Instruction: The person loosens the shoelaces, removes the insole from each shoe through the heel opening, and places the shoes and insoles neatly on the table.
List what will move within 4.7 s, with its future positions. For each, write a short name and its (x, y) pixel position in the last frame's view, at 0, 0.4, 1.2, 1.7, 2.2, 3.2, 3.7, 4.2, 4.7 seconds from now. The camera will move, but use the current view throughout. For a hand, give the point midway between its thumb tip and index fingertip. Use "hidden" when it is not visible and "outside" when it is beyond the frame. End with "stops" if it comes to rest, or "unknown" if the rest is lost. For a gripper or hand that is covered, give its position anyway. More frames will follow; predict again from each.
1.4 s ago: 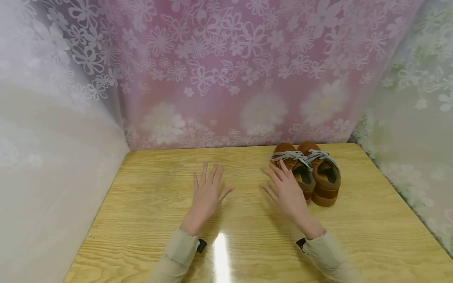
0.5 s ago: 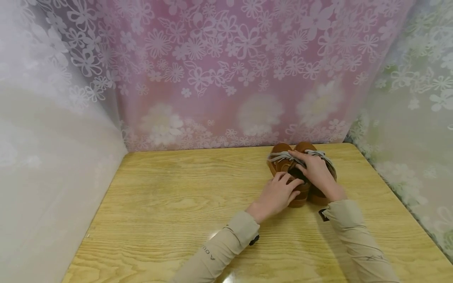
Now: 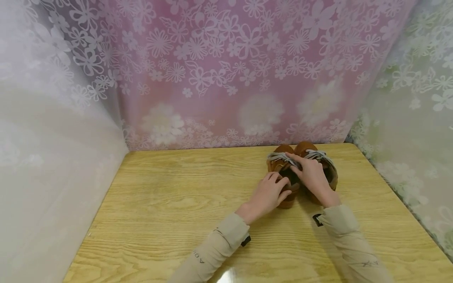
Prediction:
brown shoe with gray laces: (285, 174) (277, 178) (265, 187) (260, 193) (249, 200) (240, 205) stops
yellow insole: hidden (276, 183) (259, 191) (250, 194) (237, 200) (228, 205) stops
gray shoelace: (282, 158) (279, 161) (272, 174) (268, 186) (255, 196) (248, 201) (248, 200) (248, 199) (246, 196)
left hand: (294, 188) (281, 189) (255, 183) (247, 183) (235, 185) (230, 189) (246, 198) (244, 191) (226, 178)
right hand: (292, 160) (285, 163) (273, 177) (279, 182) (270, 192) (255, 198) stops

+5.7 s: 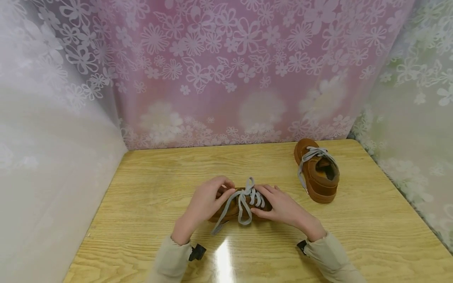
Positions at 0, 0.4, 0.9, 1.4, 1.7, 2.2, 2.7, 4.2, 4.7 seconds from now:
left hand: (240, 190) (245, 194) (229, 184) (209, 176) (221, 181) (246, 193) (234, 185) (241, 188) (247, 166)

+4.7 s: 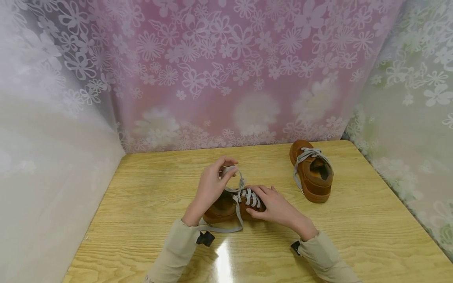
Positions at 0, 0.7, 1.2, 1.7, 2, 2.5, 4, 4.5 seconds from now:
left hand: (242, 167) (245, 188) (244, 196) (251, 185) (246, 172) (248, 194) (247, 193) (247, 197)

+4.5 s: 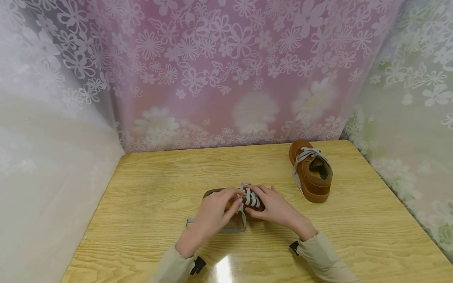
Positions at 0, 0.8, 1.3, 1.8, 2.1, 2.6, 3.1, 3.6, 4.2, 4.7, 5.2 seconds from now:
left hand: (246, 197) (228, 186) (240, 194) (241, 194) (230, 182) (238, 191) (244, 199) (246, 179) (242, 193) (242, 178) (243, 184)

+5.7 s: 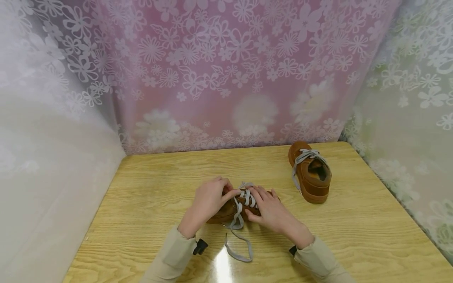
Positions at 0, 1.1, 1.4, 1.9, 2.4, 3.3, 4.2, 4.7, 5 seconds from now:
left hand: (241, 192) (244, 196) (241, 166) (239, 183) (230, 190) (232, 208) (233, 203) (229, 204) (233, 194)

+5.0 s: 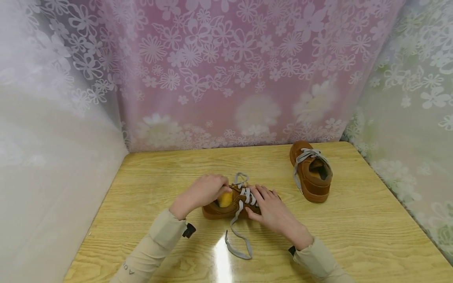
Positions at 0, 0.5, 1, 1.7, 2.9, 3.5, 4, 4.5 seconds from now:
yellow insole: (225, 199) (222, 200) (220, 196) (218, 195) (205, 191) (181, 168) (184, 190) (183, 189)
left hand: (234, 192) (235, 193) (227, 188) (223, 187) (210, 191) (190, 172) (193, 189) (193, 193)

